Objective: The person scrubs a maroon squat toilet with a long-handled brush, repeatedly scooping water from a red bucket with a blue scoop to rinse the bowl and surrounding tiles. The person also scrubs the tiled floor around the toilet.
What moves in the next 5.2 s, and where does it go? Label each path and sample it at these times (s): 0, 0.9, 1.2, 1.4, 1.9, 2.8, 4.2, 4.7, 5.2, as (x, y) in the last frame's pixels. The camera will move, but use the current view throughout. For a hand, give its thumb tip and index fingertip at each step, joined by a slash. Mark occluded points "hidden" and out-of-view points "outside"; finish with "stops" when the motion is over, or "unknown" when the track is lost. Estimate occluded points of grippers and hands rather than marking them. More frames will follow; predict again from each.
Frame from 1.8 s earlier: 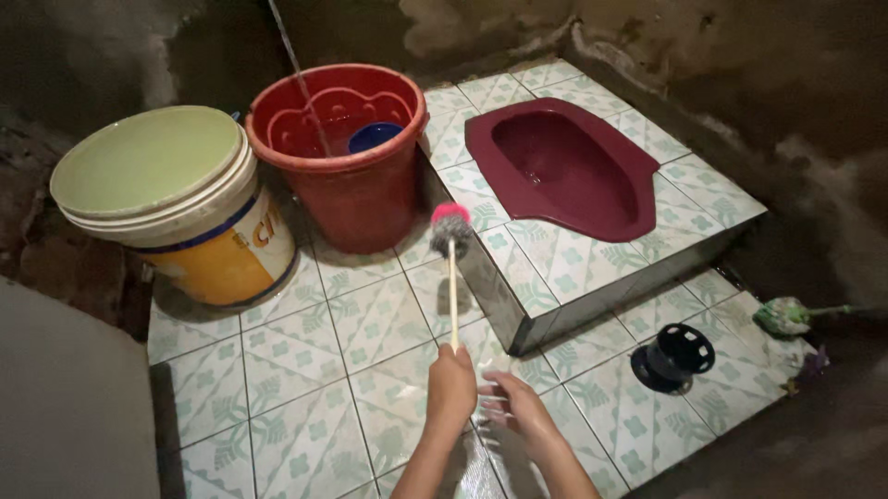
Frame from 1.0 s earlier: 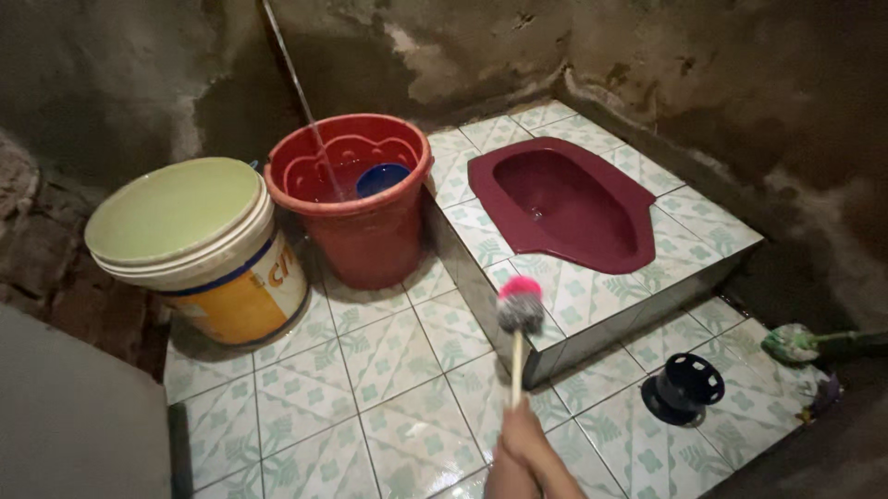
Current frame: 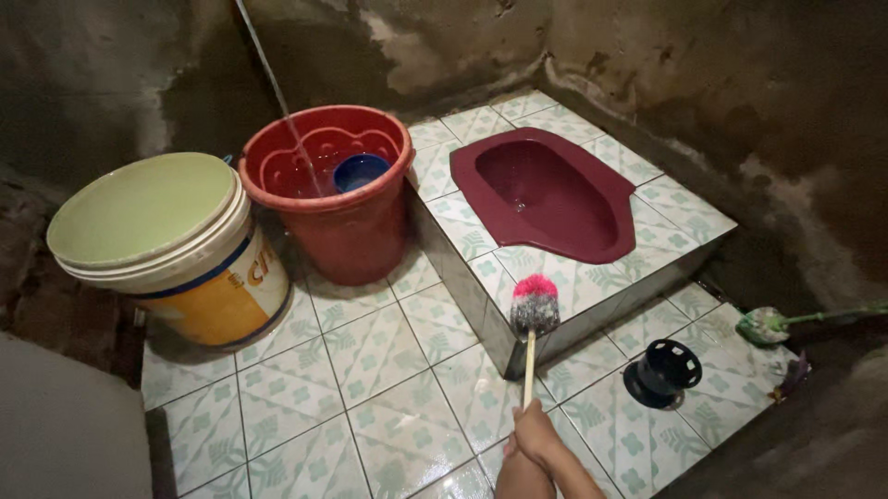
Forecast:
toilet brush with pink and grey bristles: (530, 358) (583, 334) (521, 321) (563, 331) (477, 277) (460, 236) (452, 162) (447, 143) (451, 134)
blue plastic water scoop: (359, 173) (359, 173) (359, 173) (359, 173) (359, 173) (359, 173) (335, 174) (334, 119) (320, 39)
left hand: (538, 409)/(543, 416) (578, 388)/(570, 387) (544, 397)/(538, 396) (577, 408)/(571, 408) (500, 313)/(492, 321) (474, 272)/(465, 280) (355, 211)/(343, 220) (334, 153)/(330, 159) (331, 100)/(316, 96)
right hand: (516, 403)/(517, 415) (560, 367)/(565, 375) (507, 374)/(515, 372) (542, 391)/(550, 390) (470, 315)/(476, 319) (523, 302)/(520, 325) (469, 181)/(475, 172) (450, 154)/(462, 154) (459, 153)/(466, 141)

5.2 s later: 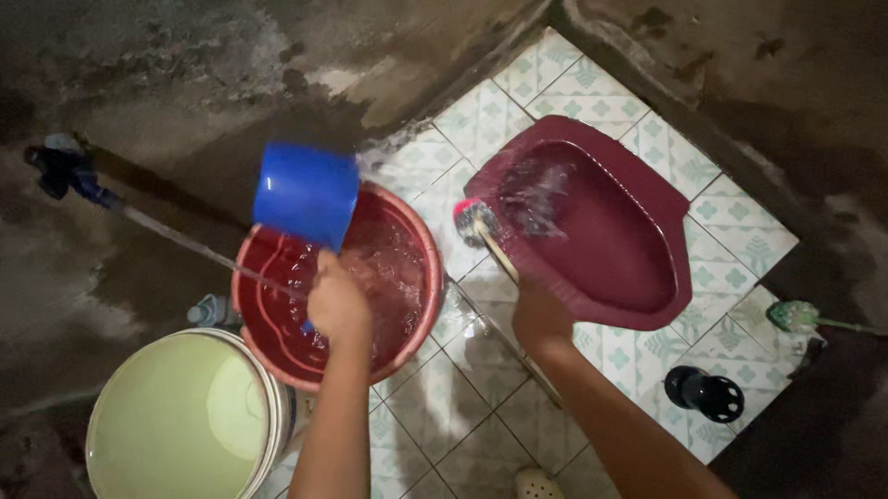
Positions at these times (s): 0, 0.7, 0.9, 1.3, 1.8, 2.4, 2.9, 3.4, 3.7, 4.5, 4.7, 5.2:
toilet brush with pink and grey bristles: (506, 266) (594, 387) (607, 381) (588, 336) (704, 379) (639, 361) (647, 263) (797, 309) (772, 346) (566, 318) (507, 314) (537, 355)
blue plastic water scoop: (307, 201) (356, 303) (379, 300) (491, 285) (331, 282) (374, 281) (501, 210) (538, 133) (357, 243) (365, 299) stops
left hand: (350, 273)/(328, 269) (359, 339)/(361, 353) (384, 360)/(361, 359) (495, 371)/(491, 361) (367, 345)/(348, 338) (387, 318)/(380, 321) (511, 276)/(498, 264) (551, 216)/(544, 217) (406, 285)/(378, 290) (540, 355)/(535, 334) (504, 392)/(492, 356) (495, 407)/(497, 365)
right hand: (527, 306)/(527, 274) (634, 453)/(630, 419) (641, 434)/(637, 415) (610, 387)/(612, 355) (734, 432)/(727, 417) (663, 437)/(667, 399) (666, 289)/(661, 287) (825, 335)/(808, 323) (816, 412)/(794, 379) (624, 392)/(608, 388) (638, 396)/(627, 384) (648, 383)/(643, 373)

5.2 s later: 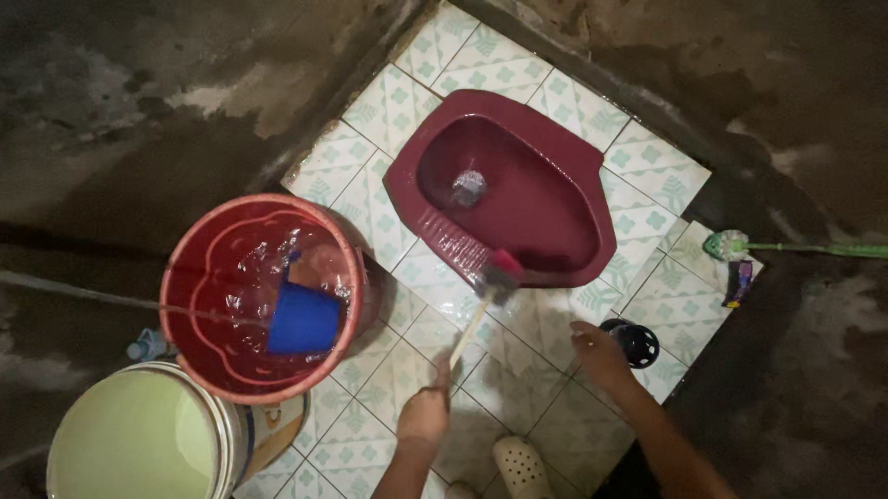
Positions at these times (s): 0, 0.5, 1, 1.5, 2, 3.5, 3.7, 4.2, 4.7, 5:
toilet brush with pink and grey bristles: (469, 330) (457, 337) (567, 286) (554, 281) (508, 264) (623, 359) (637, 368) (645, 365) (682, 311) (728, 257)
black perforated brush holder: (631, 342) (631, 342) (631, 342) (631, 342) (631, 342) (631, 342) (631, 342) (631, 342) (670, 295) (707, 246)
left hand: (436, 385)/(434, 346) (442, 382)/(440, 369) (569, 316)/(569, 306) (572, 298)/(563, 288) (515, 293)/(505, 289) (662, 373)/(673, 385) (682, 385)/(688, 393) (692, 382)/(687, 391) (679, 324)/(667, 314) (664, 309)/(658, 302)
right hand: (574, 334)/(572, 325) (598, 333)/(593, 323) (635, 353)/(632, 342) (631, 343)/(625, 332) (630, 342)/(626, 332) (663, 415)/(691, 369) (685, 414)/(698, 373) (681, 387)/(691, 365) (726, 303)/(724, 302) (769, 252)/(776, 250)

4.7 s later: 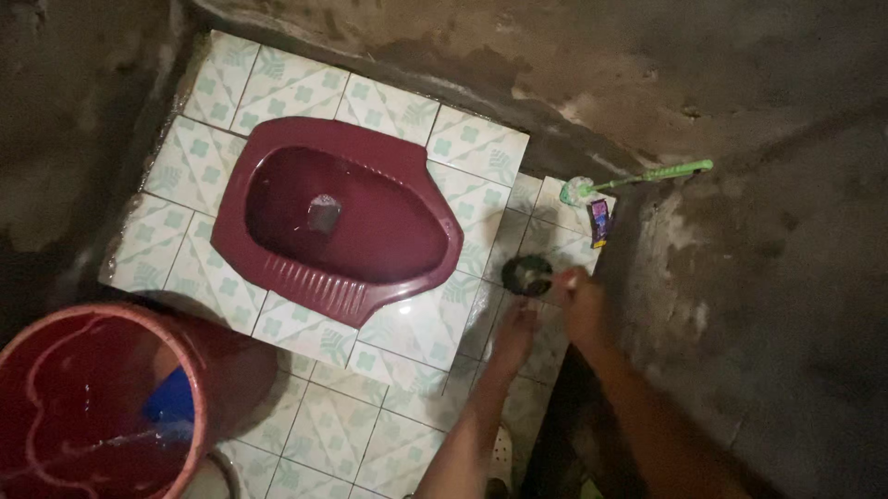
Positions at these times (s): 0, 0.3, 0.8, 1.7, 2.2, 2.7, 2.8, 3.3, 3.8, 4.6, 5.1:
toilet brush with pink and grey bristles: (549, 279) (573, 208) (603, 190) (561, 188) stops
blue plastic water scoop: (171, 399) (171, 399) (171, 399) (216, 405) (197, 375) (183, 394) (200, 400) (134, 468) (363, 394) (442, 478) outside
black perforated brush holder: (527, 276) (548, 211) (559, 205) (539, 205) stops
left hand: (533, 311)/(526, 299) (517, 301)/(514, 291) (439, 325)/(437, 315) (225, 441)/(225, 447) (227, 404)/(249, 410) (219, 418)/(222, 424) (232, 419)/(234, 423) outside (377, 431)/(368, 428) outside outside
right hand: (562, 280)/(561, 279) (590, 210)/(596, 205) (617, 189)/(659, 167) (179, 464)/(176, 397) (187, 458)/(174, 400) (183, 461)/(172, 403) (181, 458)/(177, 399) (250, 405)/(268, 363) (466, 302)/(463, 287) (573, 334)/(567, 325) (482, 416)/(473, 415)

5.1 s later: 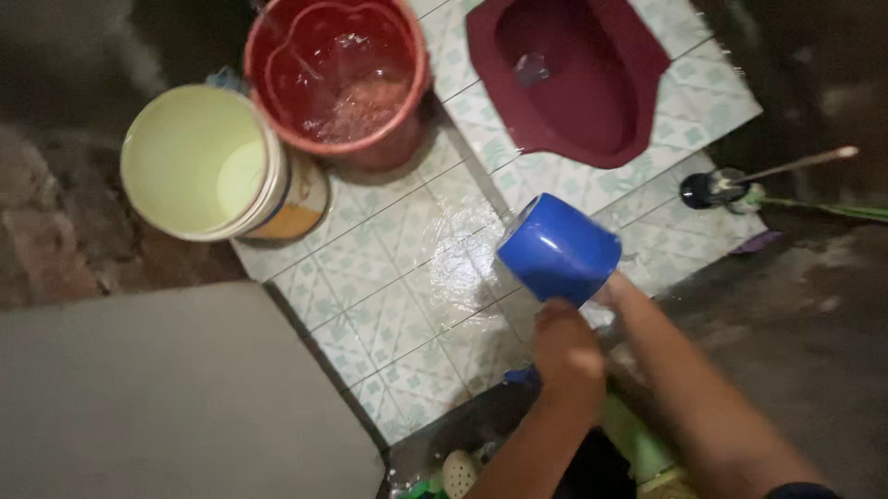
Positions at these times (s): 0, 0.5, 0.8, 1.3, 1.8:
blue plastic water scoop: (558, 252) (327, 324) (334, 346) (55, 106) (146, 33)
left hand: (565, 318)/(548, 307) (385, 366)/(364, 368) (356, 360)/(360, 367) (97, 216)/(36, 179) (383, 423)/(370, 387)
right hand: (565, 254)/(555, 252) (460, 291)/(456, 283) (516, 232)/(524, 232) (671, 242)/(668, 215) (824, 448)/outside

